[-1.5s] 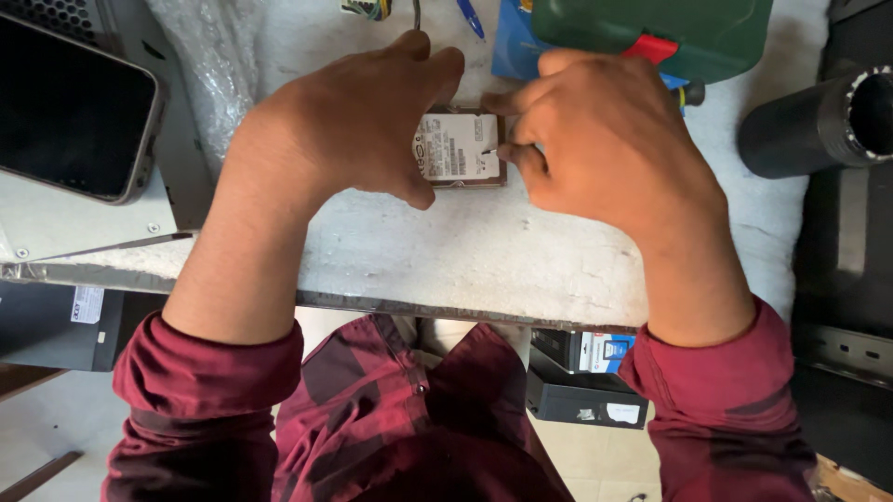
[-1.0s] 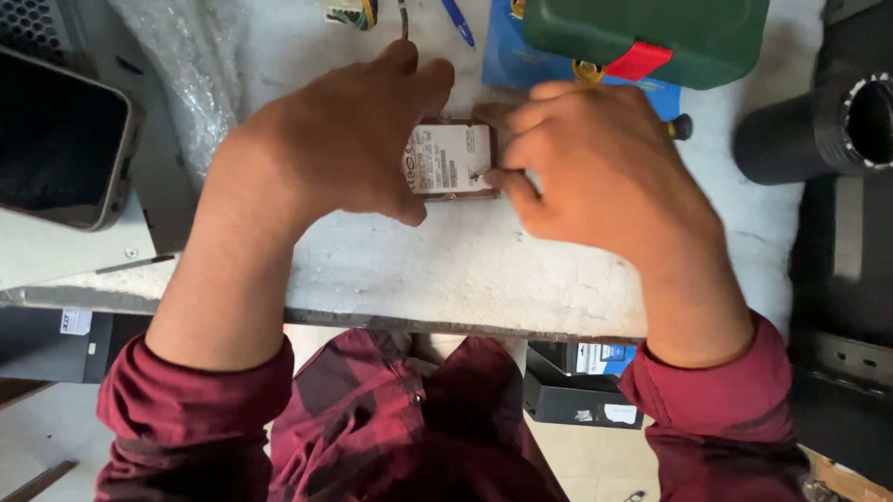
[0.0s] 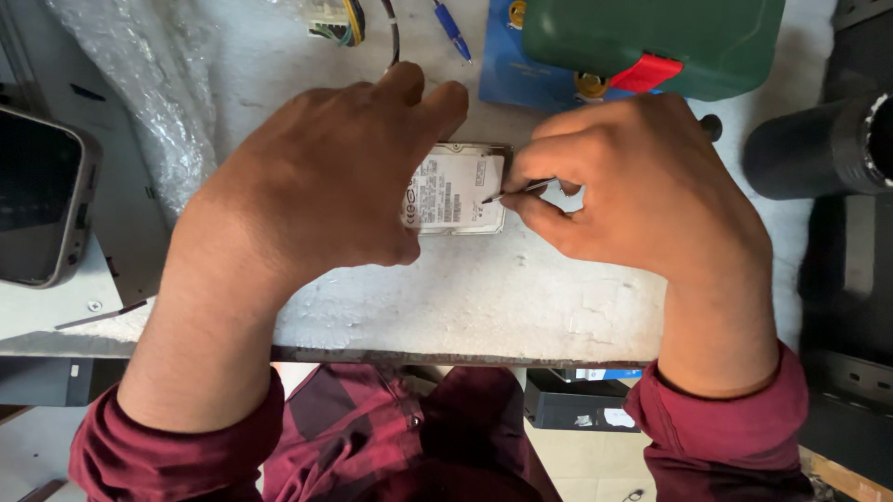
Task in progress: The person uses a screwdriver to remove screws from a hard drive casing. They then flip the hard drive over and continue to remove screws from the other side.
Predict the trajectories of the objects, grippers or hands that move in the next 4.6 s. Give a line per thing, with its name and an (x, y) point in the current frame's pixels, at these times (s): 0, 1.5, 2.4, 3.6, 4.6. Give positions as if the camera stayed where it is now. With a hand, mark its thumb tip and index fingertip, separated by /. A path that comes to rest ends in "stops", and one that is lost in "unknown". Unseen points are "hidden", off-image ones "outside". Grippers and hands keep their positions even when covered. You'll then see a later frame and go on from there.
silver hard drive with white label: (449, 190) (420, 204) (420, 204) (445, 196) (450, 198)
green and black screwdriver with yellow ring: (593, 166) (589, 131) (545, 152) (553, 142) (550, 157)
left hand: (399, 242)/(444, 108) (455, 170)/(497, 94) (539, 145)/(588, 133) (425, 241)/(454, 133) (433, 239)/(454, 129)
right hand: (518, 201)/(521, 185) (504, 210)/(507, 216) (476, 236)/(482, 242) (501, 154)/(573, 62) (491, 174)/(555, 99)

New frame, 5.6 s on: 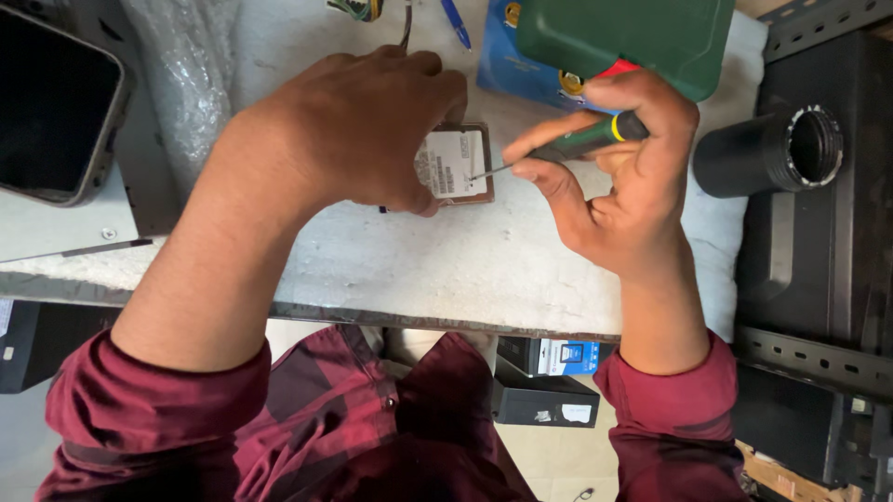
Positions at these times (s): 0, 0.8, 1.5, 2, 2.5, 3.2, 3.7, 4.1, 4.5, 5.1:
silver hard drive with white label: (442, 167) (442, 168) (441, 169) (444, 171) (452, 169) (456, 174) (455, 171) (457, 171) (452, 170) (473, 170)
green and black screwdriver with yellow ring: (561, 148) (553, 142) (550, 140) (542, 126) (544, 161) (579, 108) (581, 107) (590, 111) (621, 97) (677, 96)
left hand: (420, 211)/(439, 120) (419, 207)/(444, 112) (415, 209)/(441, 120) (420, 210)/(442, 122) (426, 218)/(441, 114) (423, 225)/(455, 91) (419, 226)/(451, 128) (416, 221)/(460, 128) (416, 225)/(455, 131) (472, 186)/(482, 128)
right hand: (524, 156)/(605, 94) (502, 145)/(595, 85) (499, 154)/(591, 90) (518, 134)/(576, 59) (524, 169)/(560, 116) (549, 109)/(670, 0) (555, 111)/(681, 8) (545, 115)/(672, 13) (560, 97)/outside (706, 34)/outside

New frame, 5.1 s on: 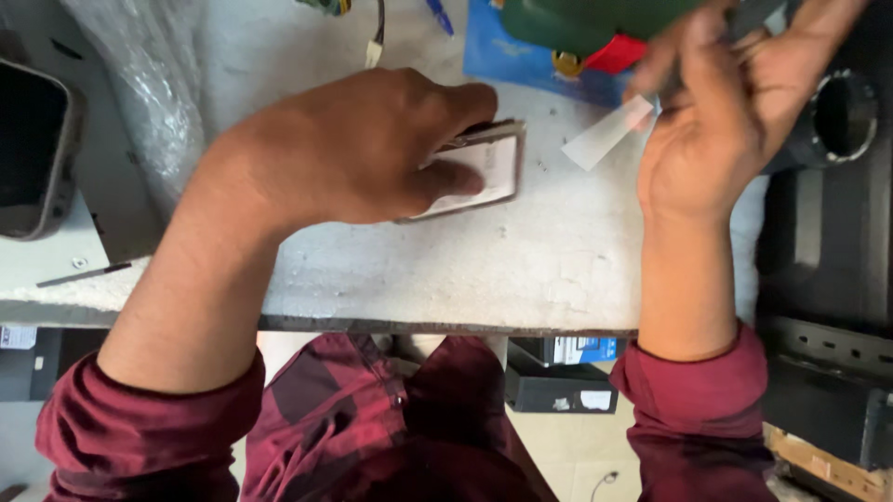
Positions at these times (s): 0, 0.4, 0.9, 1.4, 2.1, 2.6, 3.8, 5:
silver hard drive with white label: (460, 173) (571, 84) (585, 101) (552, 111) (550, 120) (545, 115) (571, 133) (565, 122)
green and black screwdriver with yellow ring: (677, 81) (643, 110) (663, 103) (650, 119) (659, 108) (646, 144) (681, 109) (673, 106)
left hand: (463, 187)/(471, 126) (577, 76)/(558, 38) (587, 102)/(589, 46) (573, 88)/(552, 16) (543, 98)/(536, 28) (550, 107)/(537, 17) (557, 115)/(553, 20) (525, 139)/outside
right hand: (704, 14)/outside (615, 119)/(585, 77) (659, 108)/(603, 82) (613, 120)/(590, 95) (624, 119)/(599, 104) (595, 133)/(594, 141) (660, 119)/(621, 82) (657, 106)/(612, 78)

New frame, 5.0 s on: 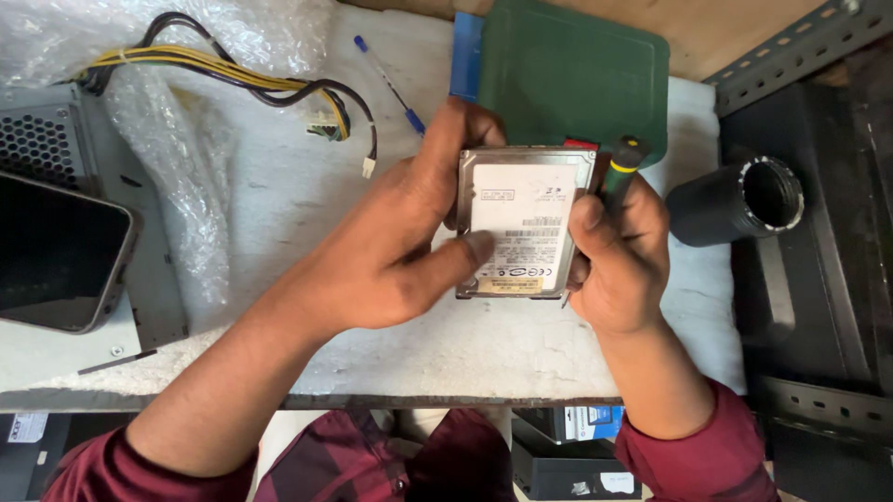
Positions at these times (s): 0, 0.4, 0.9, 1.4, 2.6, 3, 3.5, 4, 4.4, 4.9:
silver hard drive with white label: (520, 223) (520, 218) (508, 206) (510, 208) (477, 148) (491, 149) (488, 148) (487, 148) (498, 161) (503, 176)
green and black screwdriver with yellow ring: (608, 204) (606, 206) (598, 206) (591, 197) (731, 280) (667, 266) (644, 274) (647, 215) (646, 186) (626, 174)
left hand: (488, 241)/(500, 139) (522, 271)/(502, 129) (521, 255)/(483, 128) (515, 231)/(484, 127) (421, 164)/(479, 91) (445, 161)/(486, 110) (448, 167)/(478, 125) (452, 186)/(478, 112) (489, 200)/(489, 122) (474, 138)/(494, 134)
right hand: (593, 206)/(559, 182) (589, 208)/(566, 172) (564, 206)/(555, 202) (572, 190)/(552, 176) (726, 283)/(833, 267) (663, 254)/outside (627, 262)/(802, 295) (637, 188)/(787, 184) (630, 166)/(753, 138) (631, 155)/(729, 107)

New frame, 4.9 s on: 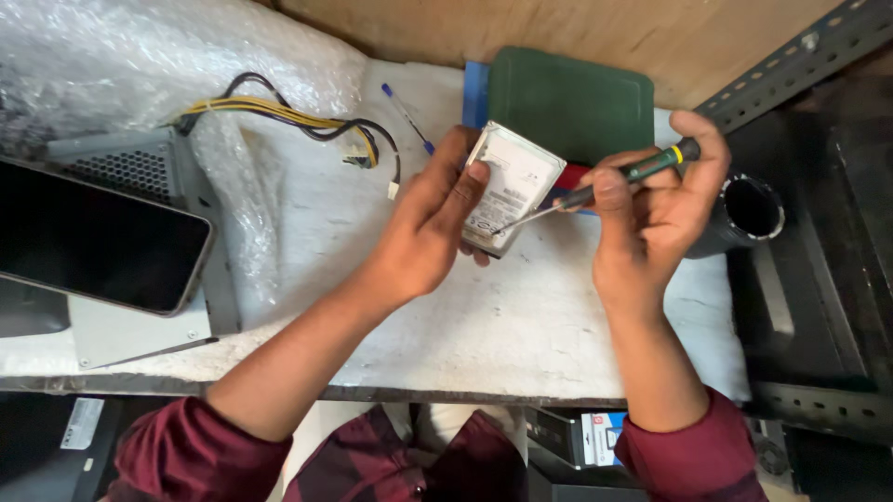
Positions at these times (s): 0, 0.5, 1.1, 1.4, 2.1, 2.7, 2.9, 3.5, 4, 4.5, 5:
silver hard drive with white label: (505, 188) (494, 186) (493, 183) (501, 184) (500, 179) (490, 166) (472, 167) (462, 239) (459, 238) (467, 242) (478, 240)
green and black screwdriver with yellow ring: (603, 185) (631, 192) (615, 204) (611, 194) (611, 190) (644, 199) (572, 178) (546, 211) stops
left hand: (481, 159)/(497, 159) (468, 155)/(483, 162) (468, 151)/(474, 154) (474, 157)/(479, 159) (474, 153)/(480, 151) (469, 142)/(469, 140) (465, 133)/(468, 132) (474, 214)/(472, 208) (457, 226)/(472, 204) (456, 226)/(505, 186) (463, 233)/(511, 182)
right hand: (604, 170)/(676, 131) (636, 178)/(719, 144) (621, 189)/(702, 175) (609, 180)/(682, 163) (611, 176)/(684, 159) (646, 157)/(683, 116) (552, 181)/(560, 141) (517, 224)/(521, 203) (520, 229)/(520, 212) (518, 229)/(525, 207) (523, 228)/(528, 204)

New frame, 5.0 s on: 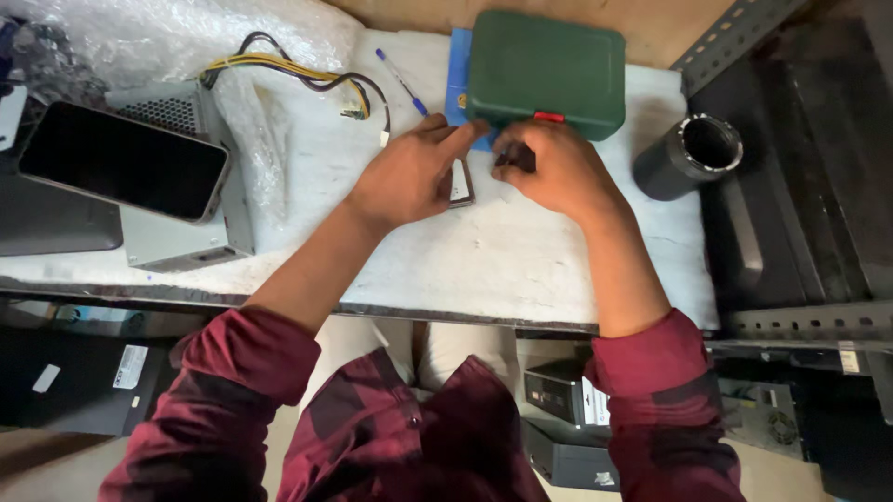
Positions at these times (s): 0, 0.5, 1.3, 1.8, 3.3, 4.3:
silver hard drive with white label: (455, 183) (456, 182) (452, 181) (458, 182) (459, 165) (453, 175)
green and black screwdriver with yellow ring: (513, 158) (515, 157) (511, 158) (513, 160) (527, 116) (516, 151)
left hand: (443, 179)/(479, 126) (442, 175)/(480, 116) (438, 165)/(466, 110) (442, 168)/(474, 116) (471, 173)/(491, 80) (443, 178)/(475, 105)
right hand: (498, 175)/(502, 153) (497, 177)/(500, 152) (495, 178)/(499, 153) (497, 178)/(500, 155) (499, 128)/(506, 110) (508, 172)/(512, 151)

